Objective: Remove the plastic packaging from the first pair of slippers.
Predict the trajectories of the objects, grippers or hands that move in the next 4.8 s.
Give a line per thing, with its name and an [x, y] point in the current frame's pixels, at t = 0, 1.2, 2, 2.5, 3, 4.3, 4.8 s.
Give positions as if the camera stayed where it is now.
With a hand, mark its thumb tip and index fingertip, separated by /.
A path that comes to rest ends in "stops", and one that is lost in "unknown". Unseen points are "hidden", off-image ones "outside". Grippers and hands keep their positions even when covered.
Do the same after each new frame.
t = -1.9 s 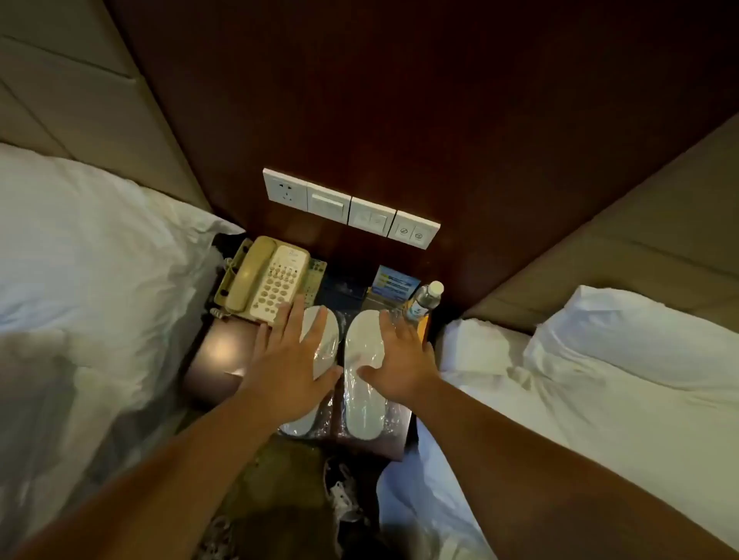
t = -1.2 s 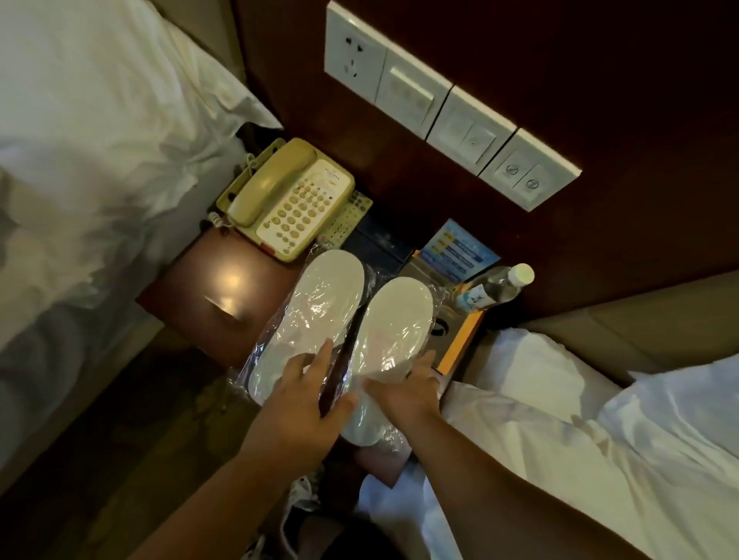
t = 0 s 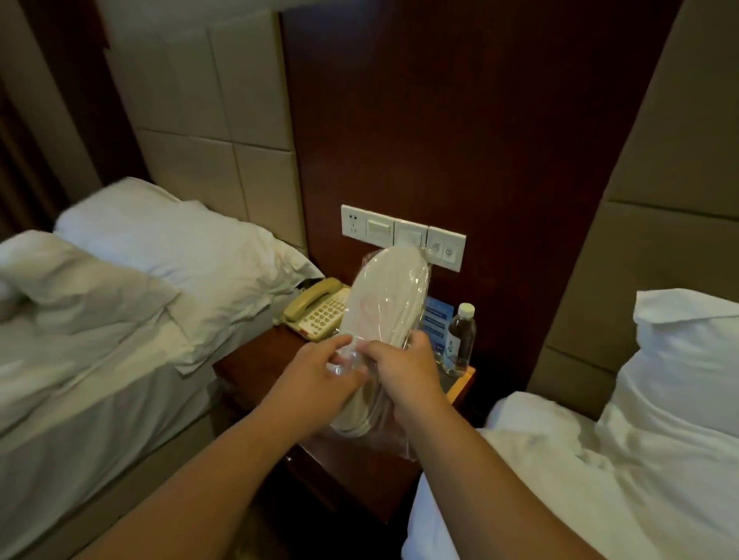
plain white pair of slippers: [379, 333] [136, 310] [100, 320] [95, 304] [97, 308] [156, 323] [189, 334]
clear plastic slipper bag: [379, 337] [142, 315] [125, 324] [103, 317] [96, 318] [159, 335] [145, 330]
left hand: [365, 363]/[354, 330] [214, 323]/[234, 314] [166, 322]/[185, 316] [183, 315]/[200, 308] [191, 327]/[205, 318] [187, 323]/[191, 315] [176, 320]/[177, 301]
right hand: [357, 343]/[388, 326] [297, 310]/[351, 255] [265, 375]/[288, 315] [286, 289]/[314, 276] [277, 279]/[281, 274] [296, 332]/[281, 299] [280, 373]/[289, 329]

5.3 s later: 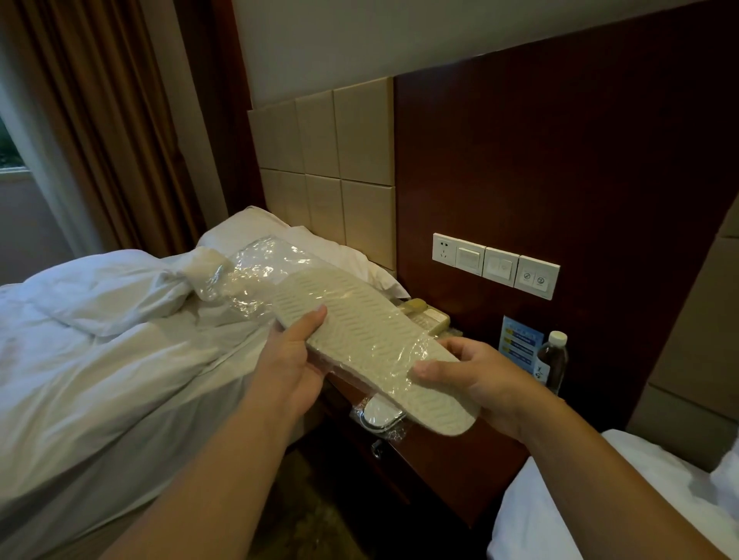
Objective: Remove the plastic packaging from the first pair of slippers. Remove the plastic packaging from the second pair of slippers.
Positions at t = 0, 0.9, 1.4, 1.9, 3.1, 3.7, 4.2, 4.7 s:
plain white pair of slippers: [369, 346] [356, 358] [366, 355] [397, 381] [447, 374] [478, 429] stops
clear plastic slipper bag: [314, 314] [296, 316] [285, 298] [281, 304] [425, 438] [475, 415] stops
clear plastic slipper bag: [381, 420] [381, 420] [381, 420] [381, 420] [381, 420] [381, 420] [381, 420] [357, 359]
white slipper with dark trim: [381, 413] [381, 413] [381, 413] [381, 413] [381, 413] [381, 413] [381, 413] [365, 361]
left hand: [330, 312]/[317, 301] [350, 331]/[324, 320] [328, 319]/[304, 305] [327, 331]/[297, 317] [422, 401]/[415, 374] [399, 406]/[379, 392] [366, 408]/[338, 389] [328, 406]/[305, 386]
right hand: [414, 381]/[413, 355] [390, 382]/[390, 348] [403, 381]/[397, 347] [436, 393]/[421, 367] [482, 383]/[462, 390] [497, 435]/[519, 429] [421, 416]/[438, 407] [386, 410]/[401, 415]

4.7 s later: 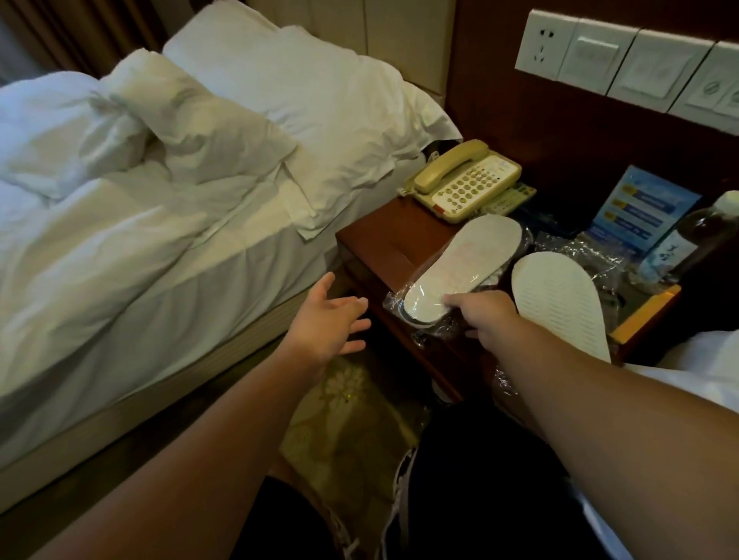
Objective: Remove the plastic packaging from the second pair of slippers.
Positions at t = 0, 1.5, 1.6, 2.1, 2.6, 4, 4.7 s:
left hand: [364, 301]/[329, 271] [423, 241]/[432, 257] [431, 246]/[430, 251] [439, 258]/[427, 247] [418, 266]/[414, 255] [459, 300]/[441, 276] [358, 253]/[348, 228]
right hand: [439, 299]/[456, 304] [466, 329]/[475, 301] [544, 298]/[541, 300] [578, 236]/[590, 232] [641, 171]/[631, 183] [587, 279]/[561, 187] [529, 349]/[529, 219]

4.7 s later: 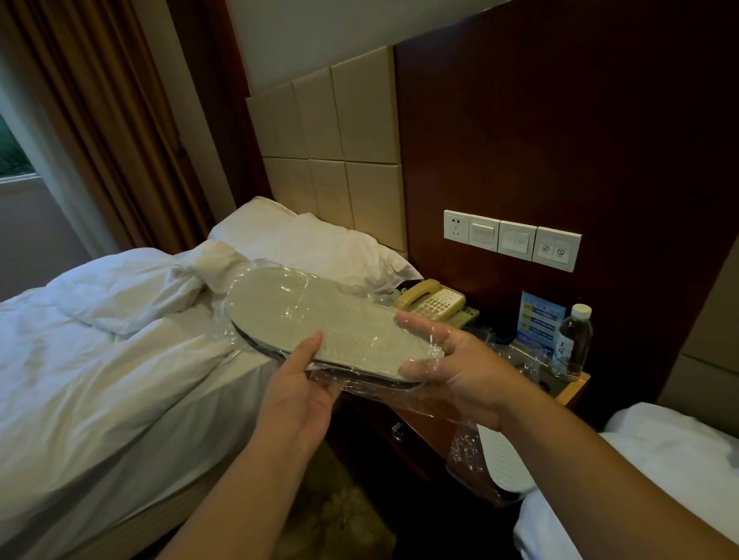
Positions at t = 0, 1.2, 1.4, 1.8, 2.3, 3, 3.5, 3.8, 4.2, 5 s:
clear plastic slipper bag: [337, 336] [323, 349] [316, 344] [304, 324] [287, 299] [297, 312] [389, 350] [403, 367] [397, 353] [397, 353]
white slipper with dark trim: [333, 327] [381, 372] [388, 377] [379, 373] [383, 367] [471, 377] [471, 354] [467, 357] [445, 343] [427, 327]
white slipper with dark trim: hidden hidden hidden hidden hidden [454, 407] [454, 373] [452, 373] [424, 359] [396, 335]
left hand: [326, 337]/[325, 331] [326, 339]/[304, 331] [312, 333]/[289, 327] [340, 346]/[321, 338] [349, 346]/[312, 341] [343, 364]/[317, 344] [409, 383]/[381, 369] [414, 366]/[382, 382] [419, 358]/[430, 362] [404, 351]/[399, 332]
right hand: [400, 374]/[392, 318] [413, 404]/[409, 366] [416, 408]/[410, 374] [406, 407]/[405, 376] [405, 400]/[404, 372] [495, 393]/[483, 380] [482, 363]/[479, 351] [476, 367]/[479, 352] [450, 358]/[462, 340] [418, 373]/[439, 310]

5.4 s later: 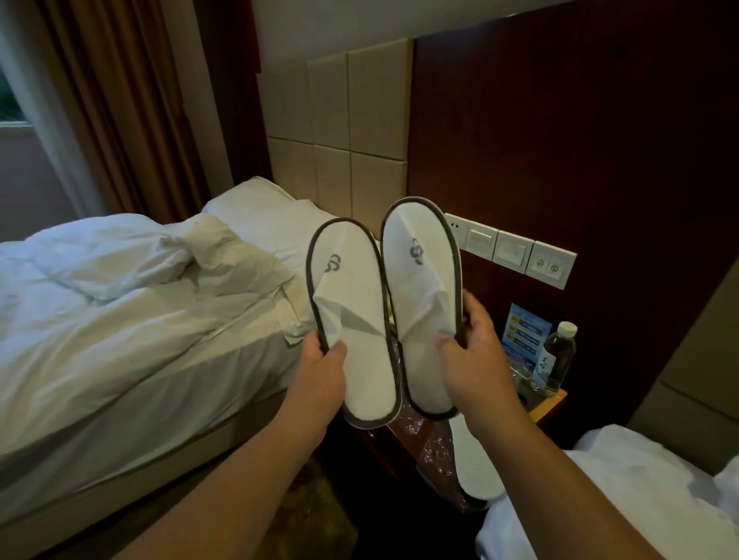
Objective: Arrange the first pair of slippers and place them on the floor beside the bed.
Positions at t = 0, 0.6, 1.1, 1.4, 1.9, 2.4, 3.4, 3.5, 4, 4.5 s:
white slipper with dark trim: [425, 306] [400, 319] [392, 308] [383, 302] [365, 309] [362, 335] [359, 370] [351, 359] [335, 343] [339, 356]
white slipper with dark trim: [353, 323] [350, 324] [339, 326] [327, 324] [312, 300] [311, 305] [315, 314] [300, 323] [260, 376] [250, 392]
left hand: [338, 336]/[336, 322] [322, 324]/[327, 317] [311, 329]/[295, 390] [301, 325]/[335, 339] [294, 294]/[312, 275] [315, 302]/[321, 252] [309, 307]/[303, 330] [301, 310]/[297, 327] [344, 326]/[299, 327] [314, 342]/[281, 375]
right hand: [439, 326]/[452, 283] [346, 346]/[371, 321] [374, 310]/[369, 316] [360, 313]/[356, 315] [341, 307]/[335, 314] [337, 309]/[348, 335] [333, 322]/[358, 346] [317, 337]/[338, 350] [356, 315]/[373, 300] [373, 321]/[373, 326]

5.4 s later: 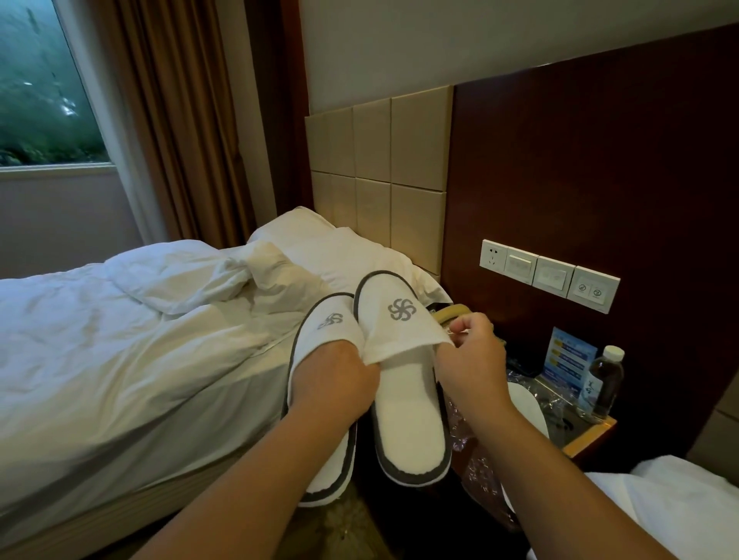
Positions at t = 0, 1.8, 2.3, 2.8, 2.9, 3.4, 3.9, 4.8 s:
white slipper with dark trim: [403, 376] [405, 367] [396, 362] [385, 357] [388, 361] [320, 332] [243, 327] outside
white slipper with dark trim: [323, 397] [311, 388] [308, 376] [306, 364] [310, 372] [278, 414] [234, 410] outside
left hand: [369, 345]/[343, 316] [313, 400]/[314, 382] unknown
right hand: [441, 345]/[447, 332] [393, 366]/[396, 359] unknown

